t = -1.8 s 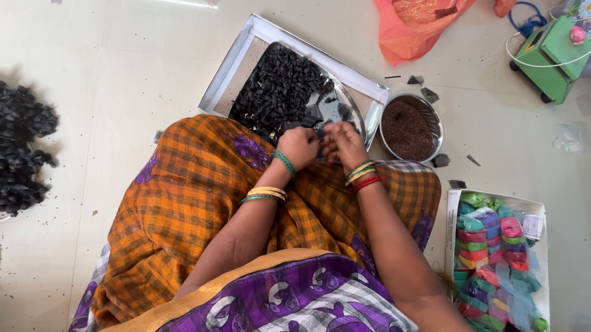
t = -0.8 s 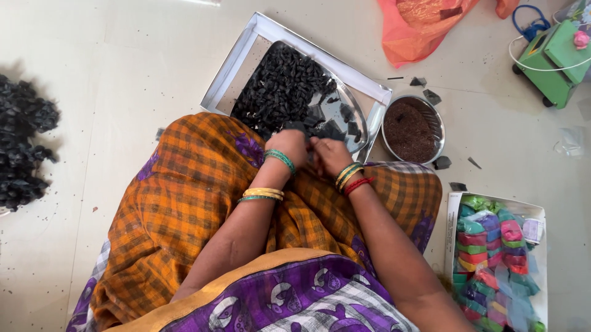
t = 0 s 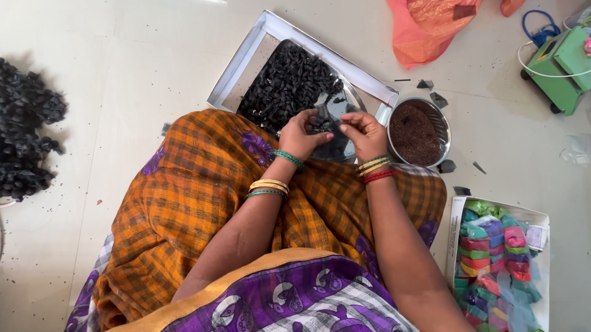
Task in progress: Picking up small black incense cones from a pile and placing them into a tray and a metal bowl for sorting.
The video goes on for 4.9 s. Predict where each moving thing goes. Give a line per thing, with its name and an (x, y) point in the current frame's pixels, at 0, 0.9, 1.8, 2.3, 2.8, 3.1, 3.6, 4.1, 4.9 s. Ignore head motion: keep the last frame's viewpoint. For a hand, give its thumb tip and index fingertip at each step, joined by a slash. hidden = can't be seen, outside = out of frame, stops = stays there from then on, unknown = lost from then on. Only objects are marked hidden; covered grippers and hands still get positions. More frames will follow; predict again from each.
small black mesh wrapper: (330, 126) (322, 137) (328, 144) (332, 140) (326, 145) (328, 139) stops
left hand: (329, 137)/(316, 114) (317, 129)/(318, 127) (322, 136)/(323, 134) (317, 133)/(320, 130) (318, 137)/(320, 137) (324, 142)/(325, 133) (323, 138)/(321, 134) (322, 129)/(318, 127) (326, 139)/(324, 137)
right hand: (343, 127)/(345, 117) (393, 149)/(411, 145) (332, 133)/(333, 133) (337, 153)/(342, 105) (331, 140)/(329, 135) (333, 136)/(332, 133) (331, 140)/(334, 134) (334, 140)/(330, 135) (332, 146)/(328, 131)

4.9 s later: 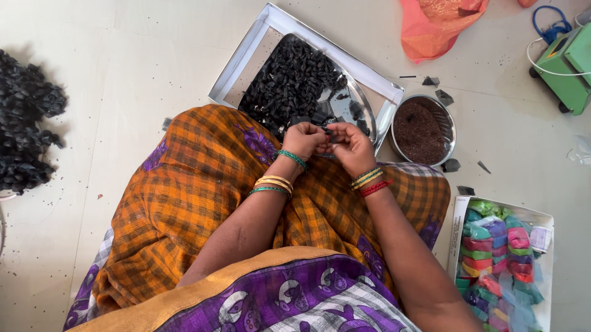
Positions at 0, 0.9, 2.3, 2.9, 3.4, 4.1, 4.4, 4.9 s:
small black mesh wrapper: (328, 134) (333, 136) (329, 137) (330, 136) (325, 140) (337, 136) (332, 133) (312, 148)
left hand: (327, 136)/(325, 134) (329, 135)/(330, 132) (327, 134)/(329, 140) (330, 135)/(332, 139) (326, 140)/(325, 143) (336, 138)/(337, 140) (331, 135)/(330, 141) (312, 151)/(310, 158)
right hand: (333, 143)/(329, 128) (334, 139)/(337, 138) (335, 138)/(334, 135) (336, 135)/(334, 131) (331, 140)/(332, 139) (345, 125)/(343, 146) (344, 132)/(340, 125) (317, 143)/(317, 153)

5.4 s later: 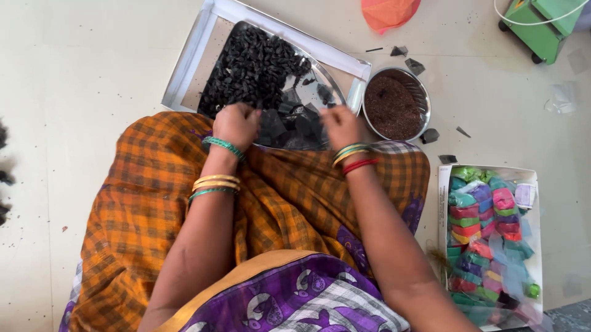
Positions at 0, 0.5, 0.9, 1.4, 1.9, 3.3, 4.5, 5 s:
small black mesh wrapper: hidden (303, 126) (303, 129) (295, 128) (298, 131) (299, 140) (298, 132) (301, 135)
left hand: (259, 119)/(253, 122) (290, 123)/(285, 122) (305, 133)/(296, 116) (284, 120)/(284, 118) (288, 124)/(288, 121) (290, 135)/(292, 131) (289, 129)/(291, 126) (290, 130)/(293, 125)
right hand: (322, 109)/(326, 119) (325, 136)/(332, 130) (307, 129)/(307, 123) (373, 118)/(379, 114) (373, 109)/(377, 107) (303, 137)/(299, 128) (376, 117)/(384, 115) (306, 124)/(304, 122)

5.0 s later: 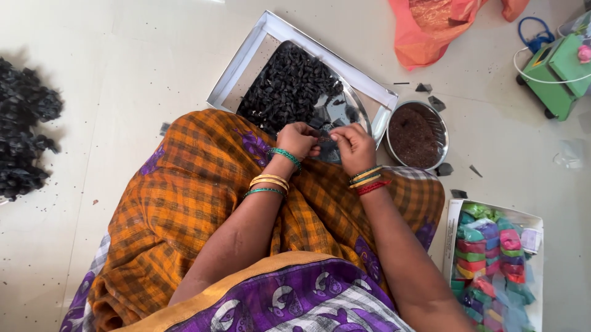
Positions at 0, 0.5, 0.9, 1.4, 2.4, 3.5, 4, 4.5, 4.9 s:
small black mesh wrapper: (326, 144) (324, 143) (322, 142) (325, 141) (328, 142) (305, 145) (296, 144) (312, 141) (314, 139)
left hand: (316, 139)/(318, 135) (315, 144)/(319, 140) (312, 140)/(320, 133) (323, 142)/(320, 136) (317, 130)/(316, 134) (302, 140)/(299, 143) (297, 145)/(292, 143) (311, 138)/(308, 139) (314, 139)/(311, 140)
right hand: (334, 134)/(333, 132) (328, 151)/(323, 132) (329, 140)/(330, 136) (327, 143)/(328, 133) (331, 141)/(332, 139) (314, 154)/(314, 126) (303, 151)/(298, 139) (317, 141)/(320, 138) (317, 135)/(321, 140)

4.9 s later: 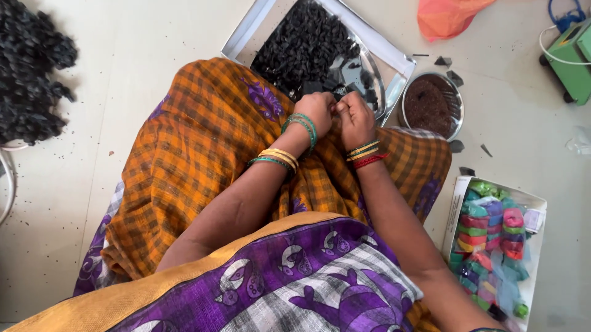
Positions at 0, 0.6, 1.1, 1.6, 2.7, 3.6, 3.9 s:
small black mesh wrapper: (334, 106) (337, 109) (326, 108) (311, 99) hidden hidden hidden
left hand: (334, 107)/(331, 108) (333, 109)/(330, 108) (327, 110)/(325, 112) (311, 98)/(312, 102) (308, 100)/(301, 83) (303, 85)/(302, 85) (302, 97)/(299, 90)
right hand: (340, 101)/(343, 107) (348, 94)/(339, 112) (335, 105)/(336, 106) (326, 107)/(330, 115) (343, 92)/(345, 93) (340, 117)/(345, 115) (354, 119)/(358, 107)

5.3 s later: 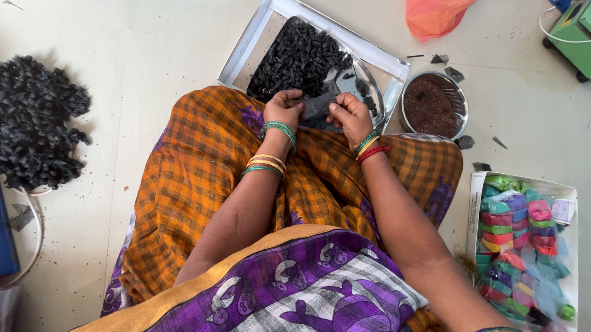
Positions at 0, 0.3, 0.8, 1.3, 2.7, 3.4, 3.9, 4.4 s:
small black mesh wrapper: (325, 102) (326, 98) (338, 94) (337, 92) (327, 117) stops
left hand: (304, 106)/(302, 93) (298, 97)/(293, 89) (296, 96)/(293, 95) (311, 109)/(295, 77) (315, 114)/(318, 111) (318, 115)/(321, 112) (317, 119)/(322, 115) (322, 119)/(319, 113)
right hand: (332, 104)/(334, 108) (333, 104)/(333, 107) (343, 100)/(343, 101) (344, 98)/(343, 101) (351, 108)/(352, 105) (336, 117)/(335, 107) (329, 124)/(327, 112) (327, 119)/(327, 116)

